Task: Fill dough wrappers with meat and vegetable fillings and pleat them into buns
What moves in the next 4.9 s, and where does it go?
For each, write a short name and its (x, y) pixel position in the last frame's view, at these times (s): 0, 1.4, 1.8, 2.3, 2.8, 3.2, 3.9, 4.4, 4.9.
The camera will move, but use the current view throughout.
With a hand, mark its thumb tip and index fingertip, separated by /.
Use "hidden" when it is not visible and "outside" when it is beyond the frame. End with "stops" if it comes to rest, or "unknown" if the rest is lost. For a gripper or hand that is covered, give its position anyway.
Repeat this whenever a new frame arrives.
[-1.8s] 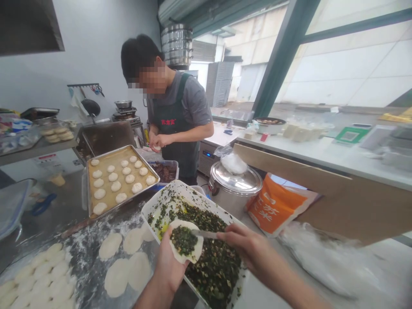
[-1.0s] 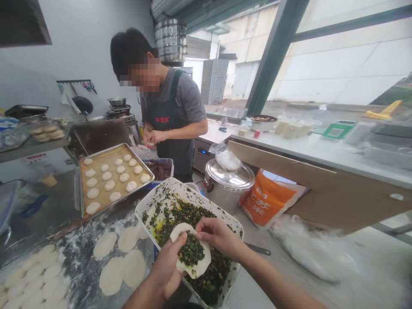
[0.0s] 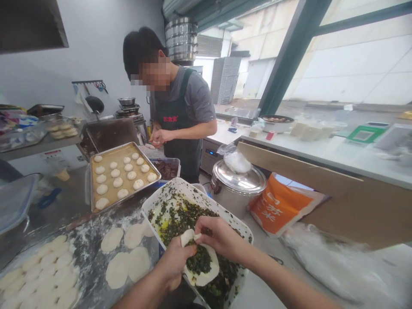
dough wrapper with greens, pleated into a bun: (201, 258) (191, 237) (192, 245) (191, 242) (192, 247) (190, 232) (193, 241) (192, 235) (193, 238)
left hand: (202, 246)/(202, 239) (190, 223)/(193, 217) (195, 228)/(199, 227) (198, 238)/(197, 224) (197, 250)/(203, 240) (191, 231)/(192, 216) (199, 242)/(202, 236) (195, 233)/(196, 222) (195, 227)/(198, 223)
right hand: (199, 239)/(198, 235) (198, 225)/(199, 225) (201, 230)/(198, 232) (203, 233)/(200, 236) (201, 237)/(198, 234) (200, 222)/(202, 225) (200, 235)/(201, 235) (199, 227)/(200, 229) (200, 230)/(203, 232)

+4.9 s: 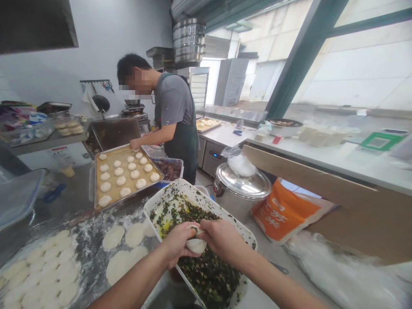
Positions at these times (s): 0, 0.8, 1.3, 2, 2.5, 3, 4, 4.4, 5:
left hand: (198, 230)/(201, 227) (202, 227)/(206, 227) (193, 216)/(203, 229) (183, 214)/(199, 224) (186, 217)/(201, 228) (181, 217)/(196, 226) (182, 216)/(201, 226) (183, 216)/(201, 224) (178, 216)/(193, 227)
right hand: (203, 233)/(206, 235) (206, 231)/(208, 235) (205, 237)/(206, 239) (207, 233)/(209, 238) (207, 239)/(198, 236) (205, 238)/(206, 241) (207, 236)/(207, 241) (207, 238)/(204, 244) (204, 238)/(198, 237)

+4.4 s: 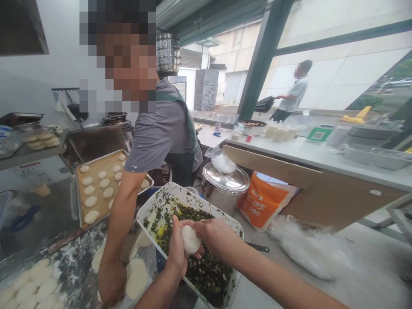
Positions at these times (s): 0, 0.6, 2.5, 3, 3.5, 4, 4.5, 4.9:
dough wrapper with greens, pleated into a bun: (191, 239) (186, 238) (188, 240) (190, 241) (193, 242) (194, 246) (187, 253) (174, 260)
right hand: (200, 234)/(198, 239) (198, 234)/(193, 234) (197, 234)/(197, 238) (198, 233)/(200, 238) (200, 232)/(201, 236) (201, 234)/(200, 240) (192, 240)/(193, 245) (182, 249)/(177, 256)

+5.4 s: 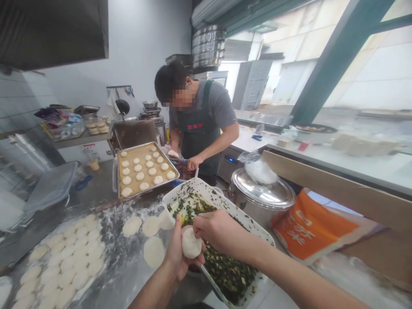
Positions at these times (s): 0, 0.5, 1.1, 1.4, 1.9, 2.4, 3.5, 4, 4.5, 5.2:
dough wrapper with greens, pleated into a bun: (191, 243) (187, 240) (186, 237) (186, 236) (184, 237) (166, 245) (127, 266) (134, 268) stops
metal filling spatula: hidden hidden hidden hidden hidden hidden hidden (277, 256) (277, 256) (258, 237)
round dough wrapper: (151, 226) (151, 226) (151, 226) (151, 226) (151, 226) (151, 226) (151, 226) (151, 226) (151, 228) (136, 230)
left hand: (181, 217)/(200, 234) (176, 215)/(196, 230) (174, 212)/(195, 227) (174, 214)/(194, 230) (172, 218)/(194, 229) (152, 227)/(170, 235) (103, 256)/(121, 254) (147, 219)/(145, 215) (153, 223)/(151, 222) (141, 227)/(144, 217)
right hand: (201, 232)/(200, 236) (195, 229)/(191, 233) (197, 226)/(194, 231) (197, 229)/(200, 234) (192, 231)/(195, 236) (170, 238)/(167, 243) (128, 269)/(119, 262) (148, 281)/(142, 267) (211, 261)/(203, 260) (269, 237)/(267, 241)

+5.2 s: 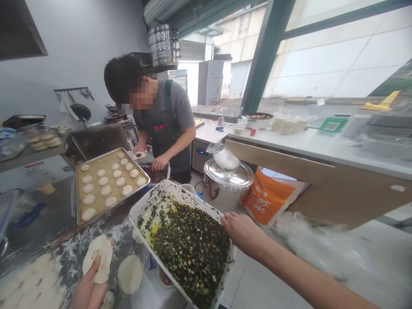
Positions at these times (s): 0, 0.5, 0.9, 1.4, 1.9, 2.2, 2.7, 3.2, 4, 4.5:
metal filling spatula: (225, 221) (215, 230) (206, 237) (187, 227) (188, 229) (196, 232) (209, 237) (200, 226) (187, 232) (181, 226)
round dough wrapper: (98, 258) (126, 248) (149, 239) (176, 235) (168, 233) (162, 235) (162, 237) (167, 233) (169, 230) (173, 231)
right hand: (227, 224)/(226, 228) (214, 230)/(213, 235) (207, 231)/(209, 240) (198, 234)/(187, 230) (210, 240)/(188, 232) (212, 233)/(197, 230) (212, 235)/(207, 237) (204, 223)/(198, 227) (205, 240)/(185, 233) (202, 237)/(183, 229)

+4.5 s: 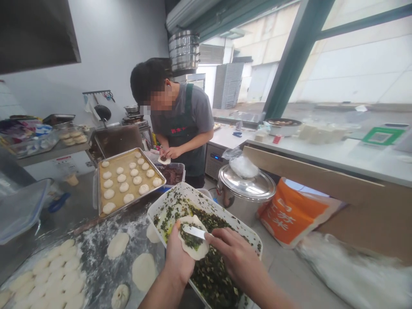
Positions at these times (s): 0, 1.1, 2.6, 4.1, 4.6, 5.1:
metal filling spatula: (198, 233) (224, 244) (248, 238) hidden (283, 256) (283, 256)
round dough wrapper: (193, 237) (182, 235) (190, 236) (196, 240) (206, 253) (206, 257)
left hand: (180, 219)/(190, 215) (176, 223)/(180, 219) (181, 220)/(186, 217) (192, 222)/(192, 220) (204, 234)/(206, 229) (209, 244)/(210, 238)
right hand: (229, 248)/(208, 237) (236, 243)/(230, 247) (263, 244)/(252, 248) (266, 243)/(257, 248) (211, 236)/(212, 239) (208, 239)/(205, 235)

